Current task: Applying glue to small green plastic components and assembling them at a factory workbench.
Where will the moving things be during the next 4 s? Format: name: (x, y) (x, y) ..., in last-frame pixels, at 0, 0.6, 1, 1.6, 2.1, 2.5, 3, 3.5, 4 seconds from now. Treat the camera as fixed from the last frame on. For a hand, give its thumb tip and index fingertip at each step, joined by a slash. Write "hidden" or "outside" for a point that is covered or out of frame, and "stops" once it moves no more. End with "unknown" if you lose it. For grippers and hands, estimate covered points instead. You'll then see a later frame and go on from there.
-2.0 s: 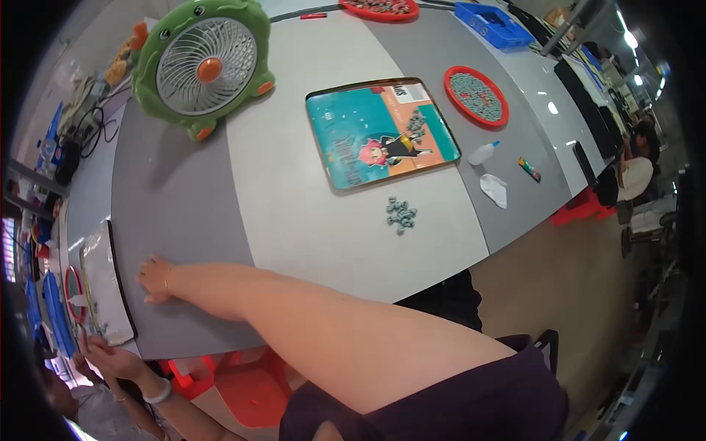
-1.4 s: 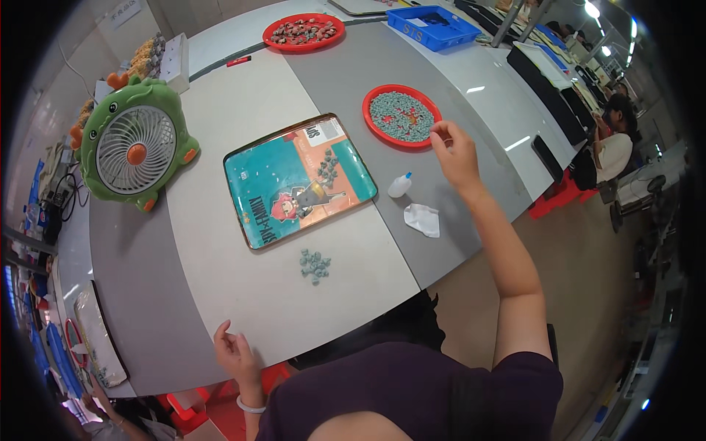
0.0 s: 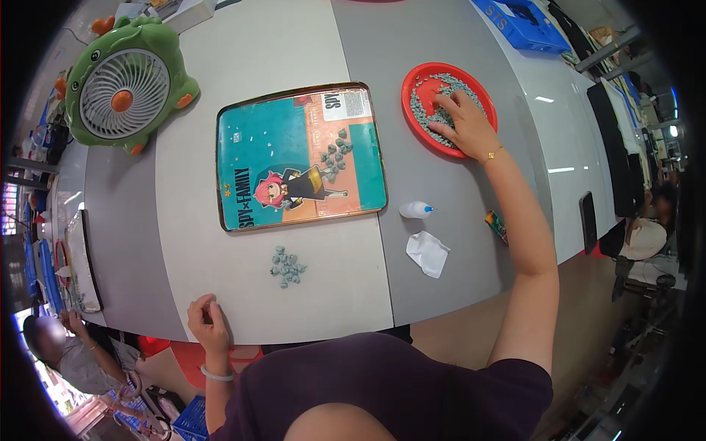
glue bottle with blue needle tip: (415, 209) (415, 209) (415, 209) (415, 209) (415, 209) (415, 209) (415, 209) (415, 209) (353, 269)
handful of tiny green plastic parts: hidden (461, 93) (497, 119) (372, 251) (344, 250) stops
rounded green plastic component: hidden hidden hidden hidden hidden hidden (284, 259) (262, 277) (283, 265)
left hand: (213, 304)/(212, 298) (211, 302)/(212, 297) (212, 302)/(212, 297) (248, 233)/(246, 219) (268, 254)/(270, 240) (279, 275)/(276, 264) (279, 271)/(278, 264) (259, 281)/(262, 267) (285, 273)/(285, 254)
right hand: (434, 124)/(439, 104) (452, 84)/(457, 89) (502, 96)/(492, 103) (366, 229)/(365, 240) (335, 247)/(340, 242) (341, 253)/(344, 249) (324, 309)/(321, 303) (426, 214)/(446, 190) (352, 279)/(347, 254)

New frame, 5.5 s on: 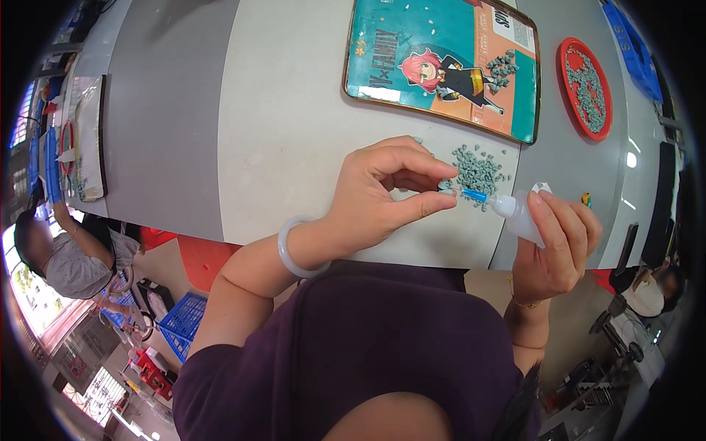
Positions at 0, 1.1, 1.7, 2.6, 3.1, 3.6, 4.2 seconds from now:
glue bottle with blue needle tip: (518, 215) (522, 211) (560, 170) stops
rounded green plastic component: (447, 186) (445, 183) (440, 174) (440, 174) (440, 174) (444, 177) (453, 203)
tiny green plastic part: hidden hidden hidden (502, 183) (503, 184) (504, 182) (457, 203)
left hand: (443, 204)/(450, 176) (446, 202)/(451, 173) (438, 192)/(446, 161) (436, 191)/(443, 163) (437, 189)/(444, 163) (443, 192)/(449, 166) (448, 208)/(464, 191)
right hand: (526, 214)/(530, 196) (529, 211)/(536, 190) (547, 166)/(562, 157) (510, 189)/(511, 185) (511, 191)/(515, 188) (512, 187)/(514, 184) (469, 208)/(470, 202)

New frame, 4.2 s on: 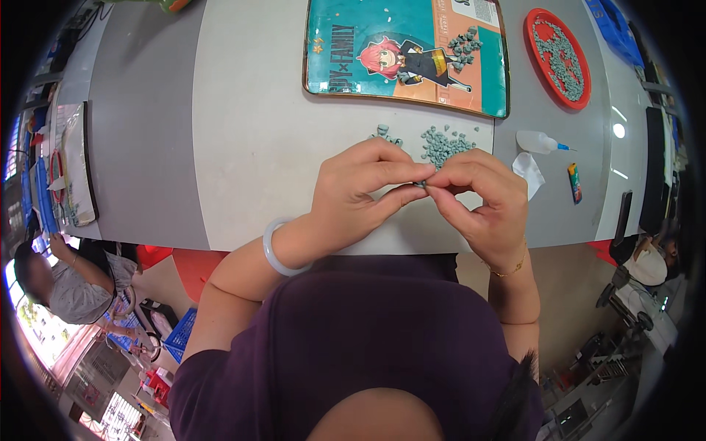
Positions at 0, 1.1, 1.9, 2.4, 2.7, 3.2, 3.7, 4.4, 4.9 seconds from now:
glue bottle with blue needle tip: (537, 142) (537, 142) (537, 142) (537, 142) (537, 142) (534, 138) (490, 196) (489, 220) (487, 221)
rounded green plastic component: (420, 184) (425, 188) (423, 168) (422, 83) (422, 78) hidden hidden hidden hidden
tiny green plastic part: (426, 184) (428, 186) (426, 167) hidden hidden hidden hidden hidden hidden
left hand: (418, 191)/(430, 170) (410, 189)/(429, 175) (417, 166)/(433, 156) (337, 95)/(351, 78) (358, 140)/(354, 135) (367, 148)/(366, 138) (409, 209)/(414, 186) (419, 222)/(414, 197) (419, 222)/(415, 200)
right hand: (439, 188)/(438, 181) (414, 198)/(430, 183) (421, 180)/(430, 165) (419, 93)/(425, 81) (457, 120)/(463, 91) (526, 144)/(545, 127) (475, 209)/(477, 175) (497, 217)/(494, 203) (500, 219)/(495, 204)

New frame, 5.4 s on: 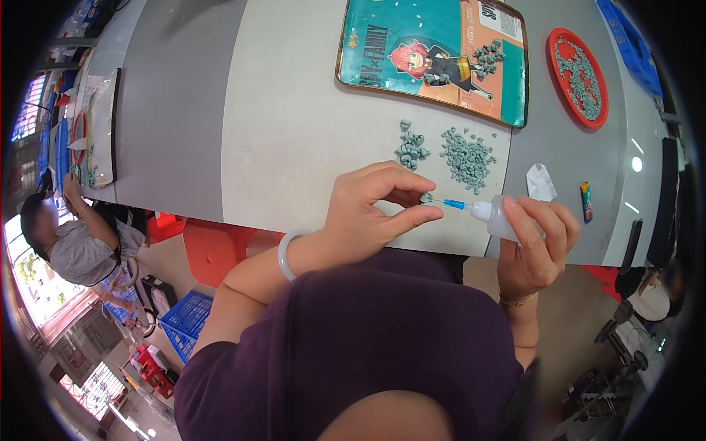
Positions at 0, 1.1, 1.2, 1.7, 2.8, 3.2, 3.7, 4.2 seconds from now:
glue bottle with blue needle tip: (498, 217) (500, 215) (500, 215) (555, 159) (561, 159) stops
rounded green plastic component: (427, 198) (425, 196) (426, 196) (415, 185) (411, 186) (413, 186) (425, 194) (428, 208)
tiny green plastic part: hidden hidden hidden hidden hidden (491, 147) (447, 200) (433, 210)
left hand: (433, 214)/(430, 189) (428, 211)/(426, 189) (427, 211)/(426, 189) (418, 198)/(419, 174) (414, 199)/(415, 175) (416, 198)/(418, 175) (431, 208)/(430, 181) (432, 223)/(437, 193)
right hand: (508, 219)/(508, 203) (512, 215)/(510, 202) (512, 215)/(510, 202) (536, 156)/(548, 147) (506, 149)/(508, 144) (502, 151)/(501, 144) (461, 199)/(460, 192) (446, 215)/(448, 209)

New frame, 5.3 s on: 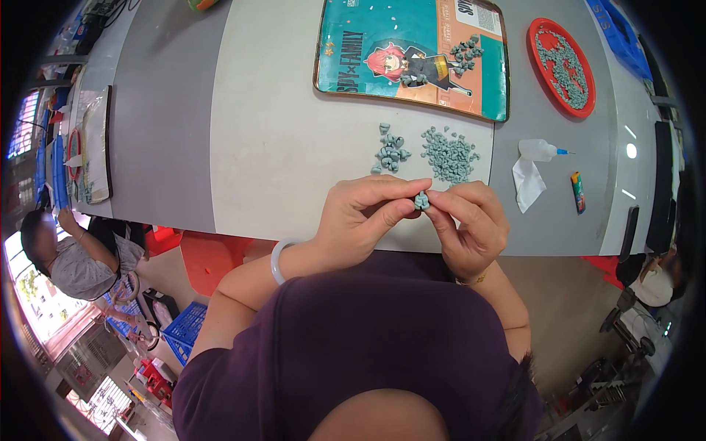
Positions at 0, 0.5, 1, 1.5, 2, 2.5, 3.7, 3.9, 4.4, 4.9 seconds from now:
rounded green plastic component: (421, 202) (422, 221) (422, 213) (424, 220) (422, 229) (422, 226) (414, 207) (412, 204) hidden hidden
rounded green plastic component: (384, 128) (384, 128) (384, 128) (384, 128) (384, 128) (384, 128) (384, 128) (384, 128) (346, 122) (315, 118)
left hand: (414, 210)/(426, 183) (418, 232)/(425, 207) (405, 218)/(410, 211) (402, 219)/(412, 218) (406, 221)/(411, 226) (387, 234)/(410, 222) (417, 222)/(431, 206) (406, 206)/(420, 191) (365, 130)/(383, 122) (318, 125)/(328, 119)
right hand: (427, 206)/(433, 194) (419, 233)/(425, 204) (422, 228)/(419, 203) (425, 228)/(421, 209) (421, 238)/(414, 218) (420, 236)/(415, 215) (433, 222)/(423, 202) (420, 205)/(406, 188) (529, 199)/(539, 184) (512, 160)/(548, 143)

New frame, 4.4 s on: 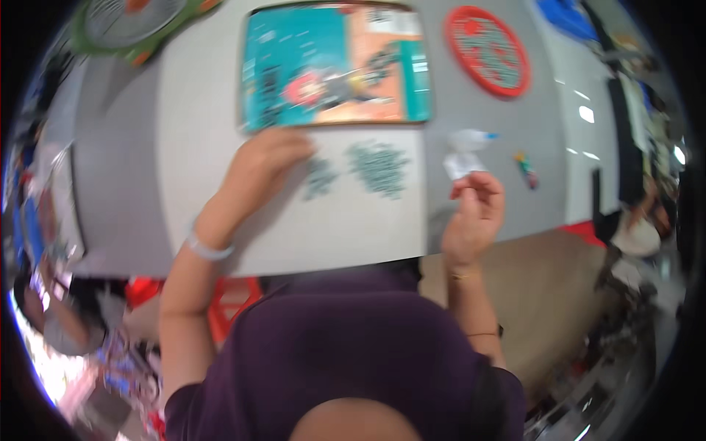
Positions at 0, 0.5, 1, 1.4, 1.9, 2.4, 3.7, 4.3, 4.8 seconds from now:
glue bottle with blue needle tip: (469, 140) (471, 147) (467, 143) (463, 142) (445, 147) (421, 167) (420, 218) (418, 217) (425, 213)
rounded green plastic component: (271, 159) (246, 159) (226, 160) (287, 184) (290, 182) (303, 185) (344, 216) stops
left hand: (294, 161)/(308, 149) (254, 163)/(261, 156) (217, 158)/(222, 147) (280, 182)/(280, 170) (286, 186)/(280, 166) (302, 190)/(300, 171) (351, 229)/(346, 206) stops
right hand: (465, 191)/(473, 174) (444, 157)/(480, 130) (448, 151)/(462, 135) (442, 149)/(454, 132) (426, 154)/(425, 129) (397, 172)/(401, 142) (432, 216)/(425, 196) (436, 211)/(427, 197) (437, 211)/(429, 192)

